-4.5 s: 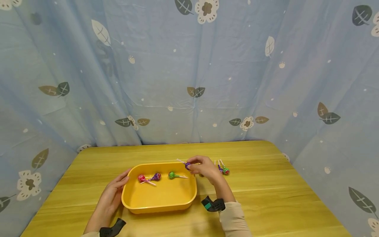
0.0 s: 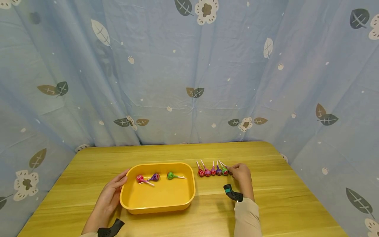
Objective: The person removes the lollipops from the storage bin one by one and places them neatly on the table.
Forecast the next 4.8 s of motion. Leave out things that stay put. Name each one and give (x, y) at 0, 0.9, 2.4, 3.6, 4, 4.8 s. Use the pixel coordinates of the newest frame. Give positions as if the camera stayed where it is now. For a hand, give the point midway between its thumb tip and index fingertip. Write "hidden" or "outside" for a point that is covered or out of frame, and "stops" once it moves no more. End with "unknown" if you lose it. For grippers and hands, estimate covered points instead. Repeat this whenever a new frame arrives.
pink lollipop: (142, 179) (142, 179) (142, 179) (141, 180) (135, 185) (134, 189)
right hand: (228, 170) (229, 167) (166, 165) (136, 176) (135, 182) (135, 187)

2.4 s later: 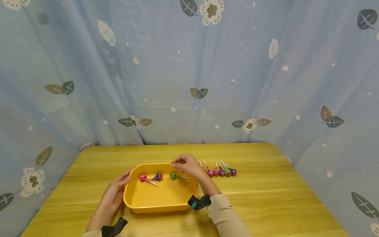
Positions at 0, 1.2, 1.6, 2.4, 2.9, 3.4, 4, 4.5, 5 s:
pink lollipop: (145, 178) (145, 179) (139, 184) (137, 188) (140, 188) (151, 182) (165, 175) (173, 175) (185, 170)
right hand: (170, 164) (139, 176) (139, 182) (138, 186) (140, 185) (149, 179) (163, 172) (172, 172) (184, 167)

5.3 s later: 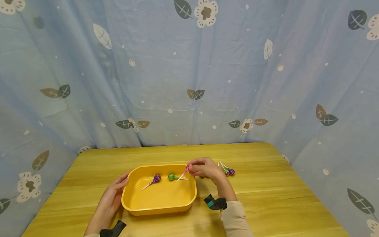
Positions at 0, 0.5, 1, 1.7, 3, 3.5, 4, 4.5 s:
pink lollipop: (188, 169) (199, 164) (210, 160) (226, 160) (237, 169) stops
right hand: (187, 166) (199, 161) (211, 159) (227, 159) (238, 168) stops

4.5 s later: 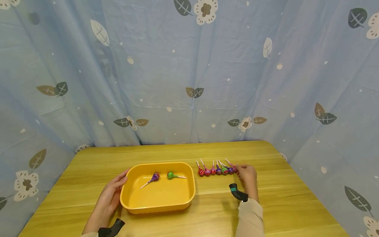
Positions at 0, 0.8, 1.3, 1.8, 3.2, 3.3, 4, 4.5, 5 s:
purple lollipop: (155, 178) (155, 178) (155, 178) (155, 178) (154, 178) (151, 178) (148, 181) (147, 181) (151, 180)
right hand: (236, 168) (228, 163) (207, 160) (188, 160) (151, 173) (151, 174) (147, 181) (148, 182) (152, 181)

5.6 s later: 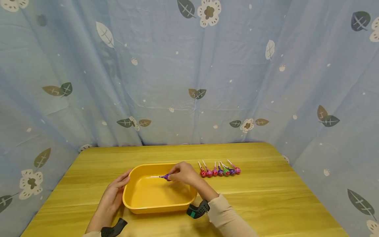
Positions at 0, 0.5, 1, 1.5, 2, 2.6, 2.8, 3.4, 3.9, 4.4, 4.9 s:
purple lollipop: (166, 177) (177, 172) (188, 167) (203, 164) (218, 164) (233, 162) (237, 163) (241, 166) stops
right hand: (166, 178) (177, 173) (189, 167) (205, 164) (220, 164) (235, 164) (239, 164) (243, 167) (240, 168) (240, 168) (242, 165)

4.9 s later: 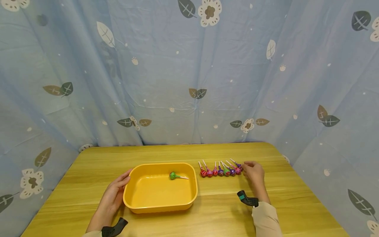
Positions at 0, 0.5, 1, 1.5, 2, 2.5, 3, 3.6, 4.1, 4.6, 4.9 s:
green lollipop: (174, 176) (174, 176) (174, 176) (174, 176) (174, 176) (174, 176) (172, 177) (169, 182) (168, 181) (172, 176) (178, 172)
right hand: (242, 164) (227, 158) (204, 160) (187, 161) (177, 166) (171, 172) (167, 179) (166, 183) (164, 181) (169, 175) (174, 170)

